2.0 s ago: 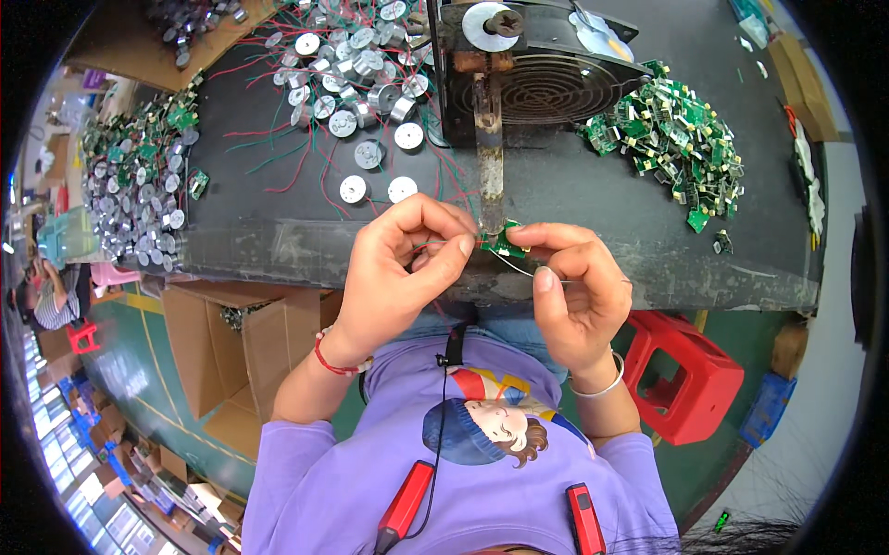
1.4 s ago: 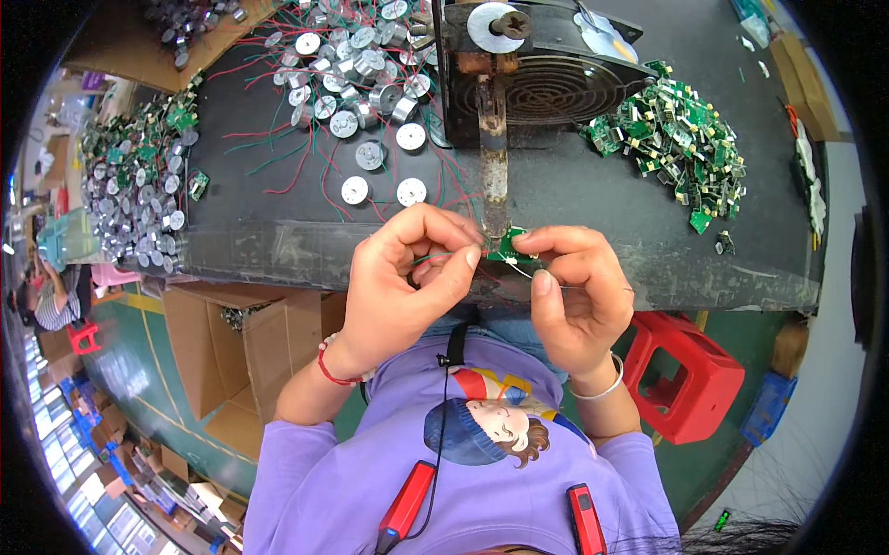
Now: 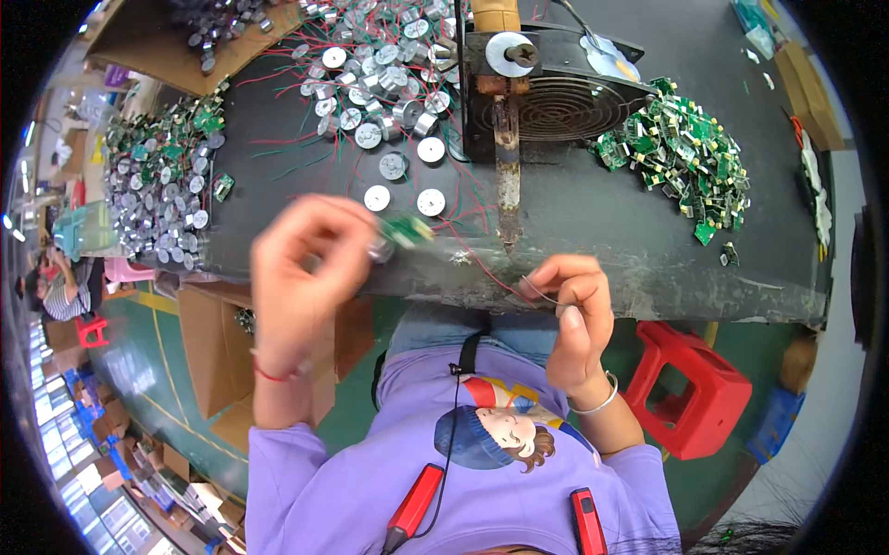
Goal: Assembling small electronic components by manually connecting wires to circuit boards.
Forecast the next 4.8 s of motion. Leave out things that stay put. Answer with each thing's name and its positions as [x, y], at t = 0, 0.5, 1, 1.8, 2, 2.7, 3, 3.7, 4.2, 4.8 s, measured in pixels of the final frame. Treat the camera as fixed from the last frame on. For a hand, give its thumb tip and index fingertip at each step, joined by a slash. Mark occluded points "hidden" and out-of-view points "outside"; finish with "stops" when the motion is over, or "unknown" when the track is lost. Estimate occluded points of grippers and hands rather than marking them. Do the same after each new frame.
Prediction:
thin silver solder wire: [542, 296] [507, 338] [510, 354] [575, 281] [563, 265] [529, 313] [518, 292] [527, 276] stops
small green circuit board: [406, 230] [231, 111] stops
small green circuit board: hidden hidden hidden [574, 254] [539, 250] [510, 265] [510, 253] [519, 249] [512, 256] [513, 259]
round silver component with wires: [431, 203] [432, 207] [419, 337] [369, 238] [376, 250] [376, 258] hidden hidden hidden hidden
left hand: [360, 234]/[356, 232] [434, 233]/[435, 197] [437, 356]/[442, 321] [452, 260]/[443, 260] [467, 268]/[461, 265] [482, 282]/[477, 274] [480, 271]/[472, 265] [485, 256]/[476, 252] [483, 270]/[476, 264] [486, 268]/[478, 262]
right hand: [555, 304]/[551, 308] [519, 346]/[536, 340] [509, 331]/[540, 347] [580, 265]/[598, 272] [557, 258]/[574, 260] [526, 282]/[554, 299] [536, 293]/[553, 296] [544, 277]/[560, 290] [541, 277]/[556, 289] [538, 276]/[550, 284]

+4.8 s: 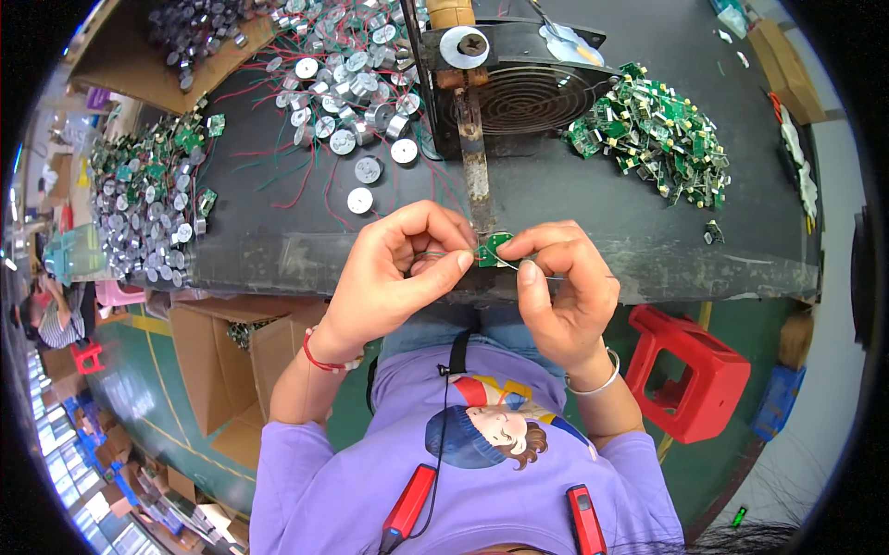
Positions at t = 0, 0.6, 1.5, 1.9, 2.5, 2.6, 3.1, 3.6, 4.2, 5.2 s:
thin silver solder wire: [511, 265] [507, 273] [486, 342] [479, 342] [669, 226] [621, 255] [517, 296] [498, 288] [512, 266] [511, 273]
small green circuit board: [713, 233] [713, 233] [713, 233] [713, 233] [691, 227] [638, 233] [529, 269] [487, 254] [500, 240] [491, 252]
round silver component with wires: [360, 201] [360, 201] [402, 248] [402, 336] [310, 240] [327, 237] [351, 247] hidden hidden hidden
left hand: [468, 260]/[460, 255] [467, 265]/[459, 260] [423, 266]/[391, 242] [433, 352]/[433, 327] [382, 246]/[378, 243] [404, 246]/[401, 243] [445, 268]/[440, 265] [465, 271]/[455, 264] [468, 260]/[460, 251] [469, 271]/[459, 266]
right hand: [520, 265]/[533, 272] [516, 271]/[529, 277] [492, 341]/[511, 330] [477, 330]/[496, 327] [681, 231]/[690, 245] [628, 242]/[642, 259] [536, 279]/[555, 292] [513, 285]/[531, 289] [529, 263]/[543, 273] [521, 269]/[536, 276]

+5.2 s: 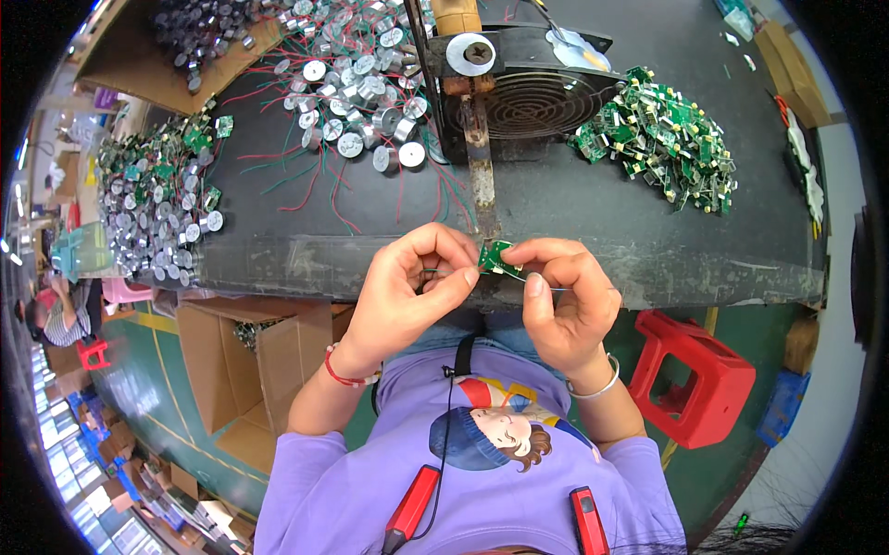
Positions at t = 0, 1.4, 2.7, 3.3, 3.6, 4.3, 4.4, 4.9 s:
thin silver solder wire: [515, 277] [512, 272] [513, 282] [517, 270] [517, 270] [516, 280] [535, 304] [516, 334]
small green circuit board: [496, 257] [496, 257] [491, 268] [490, 259] [495, 258] [234, 192] hidden hidden
left hand: [474, 276]/[464, 270] [472, 259]/[461, 256] [468, 261]/[462, 259] [470, 257]/[459, 251] [472, 257]/[462, 251] [239, 202]/[224, 199] [183, 183]/[157, 169] [383, 233]/[368, 212]
right hand: [525, 273]/[540, 281] [518, 271]/[535, 281] [525, 290]/[535, 292] [526, 276]/[537, 278] [528, 277]/[541, 278] [546, 299]/[547, 295] [542, 309]/[545, 302] [575, 309]/[569, 303]

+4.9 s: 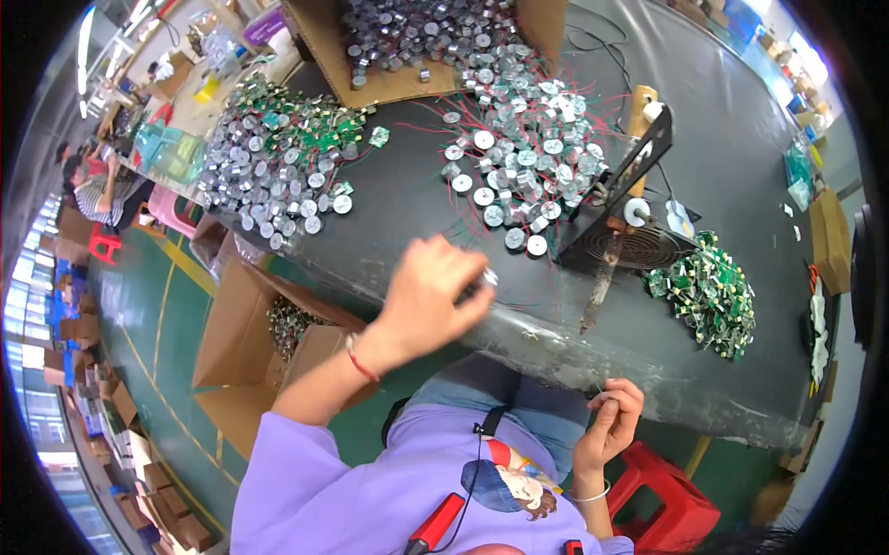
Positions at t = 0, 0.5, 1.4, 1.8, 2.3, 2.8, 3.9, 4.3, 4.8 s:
thin silver solder wire: [558, 407] [535, 425] [576, 381] [568, 388] [575, 373] [588, 363] [581, 363] [582, 355] [605, 369]
small green circuit board: hidden hidden [590, 352] [572, 360] [571, 351] [580, 341] [569, 347] [574, 339] [494, 286]
round silver component with wires: [486, 279] [486, 412] [472, 318] [475, 316] hidden hidden hidden hidden [474, 311]
left hand: [488, 292]/[485, 271] [496, 427]/[519, 403] [532, 357]/[530, 356] [538, 362]/[539, 355] [550, 354]/[548, 348] [554, 338]/[550, 332] [550, 344]/[548, 338] [553, 336]/[549, 330] [459, 277]/[455, 270]
right hand: [606, 401]/[601, 396] [544, 403]/[565, 416] [590, 372]/[600, 387] [578, 389]/[591, 394] [587, 379]/[593, 385] [598, 367]/[602, 374] [588, 367]/[595, 376] [590, 358]/[599, 368] [611, 383]/[609, 384]

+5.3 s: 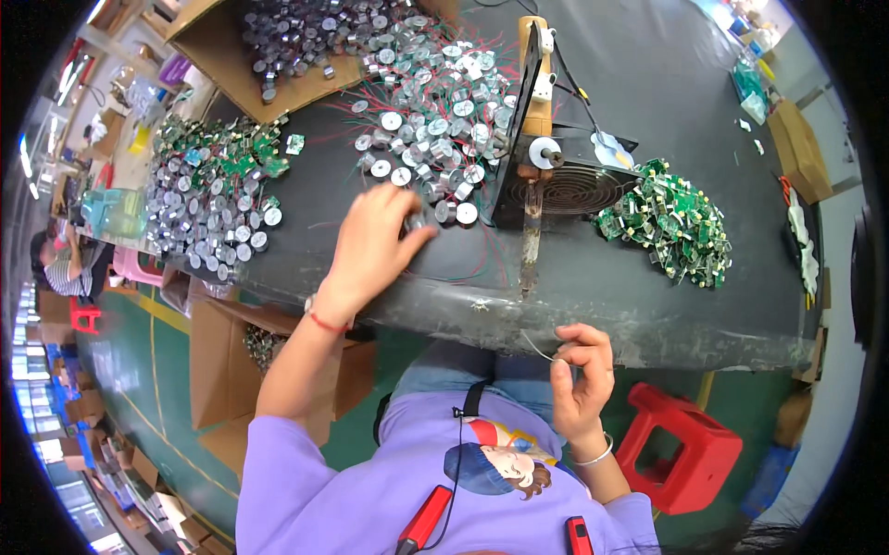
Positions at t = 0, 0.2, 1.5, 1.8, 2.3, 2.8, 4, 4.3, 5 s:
thin silver solder wire: [539, 350] [558, 366] [569, 320] [559, 332] [524, 348] [541, 325] [545, 340] [536, 353] [495, 365]
small green circuit board: hidden hidden [553, 313] [567, 308] [521, 318] [533, 303] [514, 320] hidden hidden
round silver component with wires: [414, 219] [414, 272] [412, 288] [415, 291] [426, 294] hidden hidden hidden hidden
round silver component with wires: [444, 212] [444, 212] [444, 212] [444, 212] [444, 212] [444, 212] [444, 212] [444, 212] [475, 370]
left hand: [429, 230]/[416, 211] [429, 280]/[419, 261] [483, 320]/[477, 316] [479, 328]/[477, 322] [498, 325]/[496, 319] [502, 305]/[499, 301] [487, 314]/[478, 309] [288, 186]/[283, 176] [481, 380]/[476, 361]
right hand: [553, 364]/[560, 364] [556, 375]/[566, 372] [554, 324]/[571, 321] [567, 327]/[579, 342] [536, 350]/[545, 348] [548, 327]/[560, 334] [546, 344]/[553, 344] [545, 361]/[548, 358] [498, 374]/[513, 370]

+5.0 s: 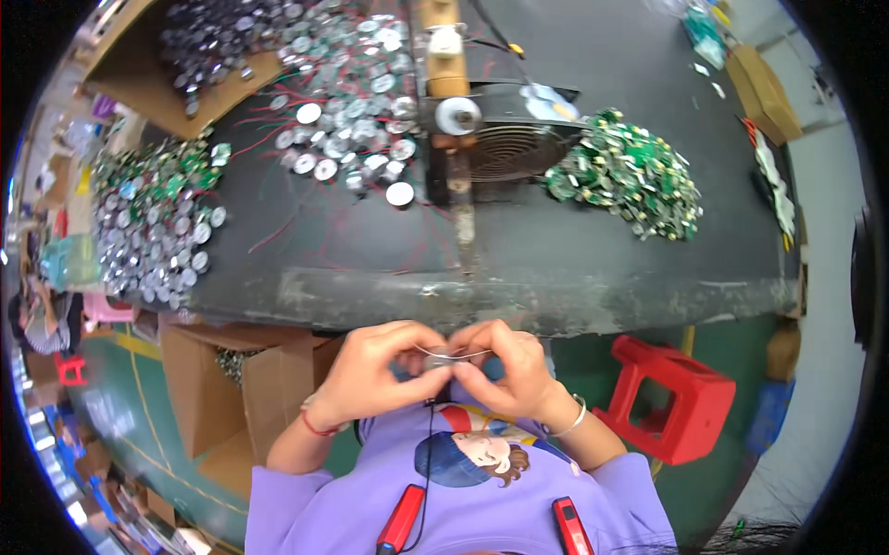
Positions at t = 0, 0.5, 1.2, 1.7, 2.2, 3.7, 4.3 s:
thin silver solder wire: [456, 355] [488, 333] [529, 304] [572, 272] [515, 321] [494, 310] [492, 312]
small green circuit board: hidden hidden [533, 271] [557, 263] [524, 298] [481, 288] [481, 293]
round silver component with wires: [436, 362] [401, 328] [352, 279] [354, 282] [356, 288] hidden hidden
left hand: [443, 373]/[435, 354] [391, 306]/[386, 307] [430, 304]/[425, 305] [433, 314]/[425, 314] [442, 318]/[435, 316] [456, 298]/[448, 296] [456, 304]/[449, 303]
right hand: [460, 364]/[476, 358] [594, 284]/[609, 284] [538, 294]/[548, 300] [555, 268]/[570, 270] [520, 312]/[541, 324] [505, 313]/[519, 317] [503, 314]/[515, 320]

